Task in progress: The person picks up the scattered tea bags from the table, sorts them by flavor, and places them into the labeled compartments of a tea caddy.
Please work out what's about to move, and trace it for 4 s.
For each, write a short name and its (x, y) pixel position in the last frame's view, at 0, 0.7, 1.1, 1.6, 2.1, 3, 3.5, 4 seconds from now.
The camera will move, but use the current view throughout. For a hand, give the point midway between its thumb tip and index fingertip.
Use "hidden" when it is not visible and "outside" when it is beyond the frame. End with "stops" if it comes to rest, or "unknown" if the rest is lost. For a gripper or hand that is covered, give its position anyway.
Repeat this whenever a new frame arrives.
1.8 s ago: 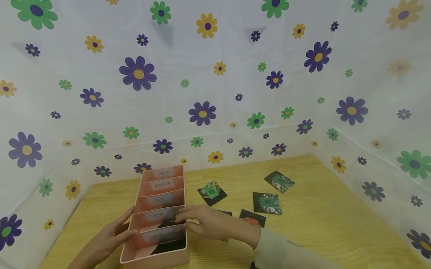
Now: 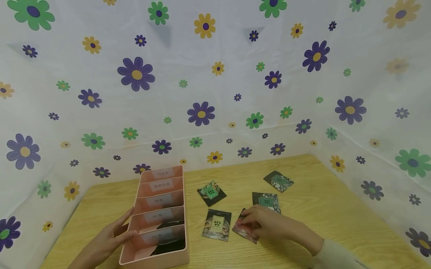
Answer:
red and black tea bag: (247, 226) (244, 217) (246, 218) (248, 218) (251, 217) (252, 215) (248, 206) (223, 199)
right hand: (245, 225) (246, 215) (247, 212) (243, 214) (246, 213) (250, 203) (250, 194) (228, 187)

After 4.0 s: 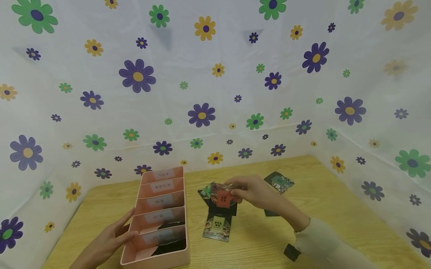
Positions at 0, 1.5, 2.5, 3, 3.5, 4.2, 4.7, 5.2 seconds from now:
red and black tea bag: (224, 199) (167, 222) (165, 224) (169, 223) hidden hidden hidden hidden
right hand: (229, 187) (173, 218) (176, 222) (177, 217) (184, 211) (206, 197) (226, 191) (248, 185)

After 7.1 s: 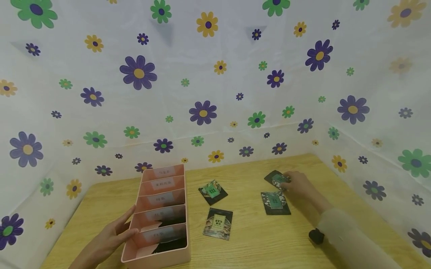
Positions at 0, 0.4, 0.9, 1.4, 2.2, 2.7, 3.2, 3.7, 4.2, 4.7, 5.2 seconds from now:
teal and black tea bag: (277, 180) (276, 179) (276, 179) (275, 179) (275, 177) (274, 175) (273, 174) (271, 172) (261, 170) (244, 169) (221, 170)
right hand: (281, 179) (279, 179) (278, 179) (282, 176) (281, 180) (279, 174) (279, 169) (276, 165) (267, 161) (250, 159) (228, 159)

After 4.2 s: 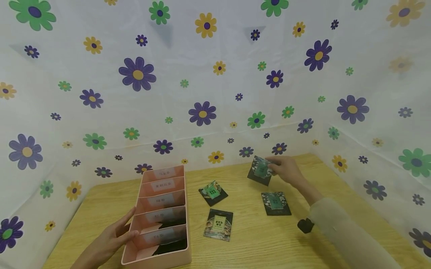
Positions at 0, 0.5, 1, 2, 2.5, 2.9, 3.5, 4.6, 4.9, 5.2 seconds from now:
teal and black tea bag: (261, 170) (244, 169) (222, 171) (175, 171) (171, 188) hidden hidden hidden hidden hidden
right hand: (267, 161) (250, 160) (227, 159) (184, 164) (178, 182) (180, 187) (181, 190) (203, 174) (210, 174) (213, 179)

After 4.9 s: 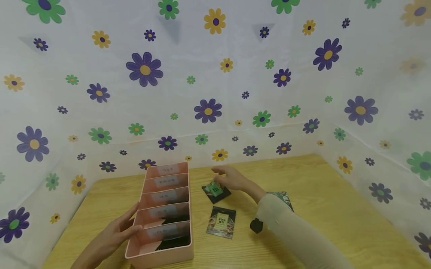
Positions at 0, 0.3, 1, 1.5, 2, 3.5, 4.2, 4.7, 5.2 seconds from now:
bright green and black tea bag: (216, 191) (216, 191) (219, 190) (223, 188) (228, 187) (213, 175) (194, 163) (181, 156) (168, 163)
right hand: (214, 172) (216, 176) (218, 186) (224, 181) (231, 177) (220, 165) (205, 155) (192, 151) (182, 157)

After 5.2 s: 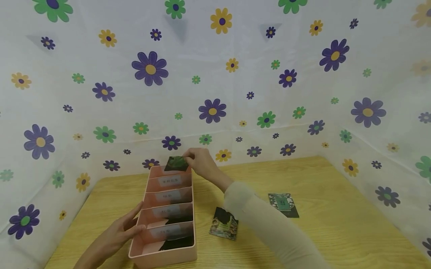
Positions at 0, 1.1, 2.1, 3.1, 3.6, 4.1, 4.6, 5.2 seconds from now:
right hand: (186, 157) (189, 174) (190, 170) (252, 175) (281, 183) (287, 191) (281, 200) (276, 198)

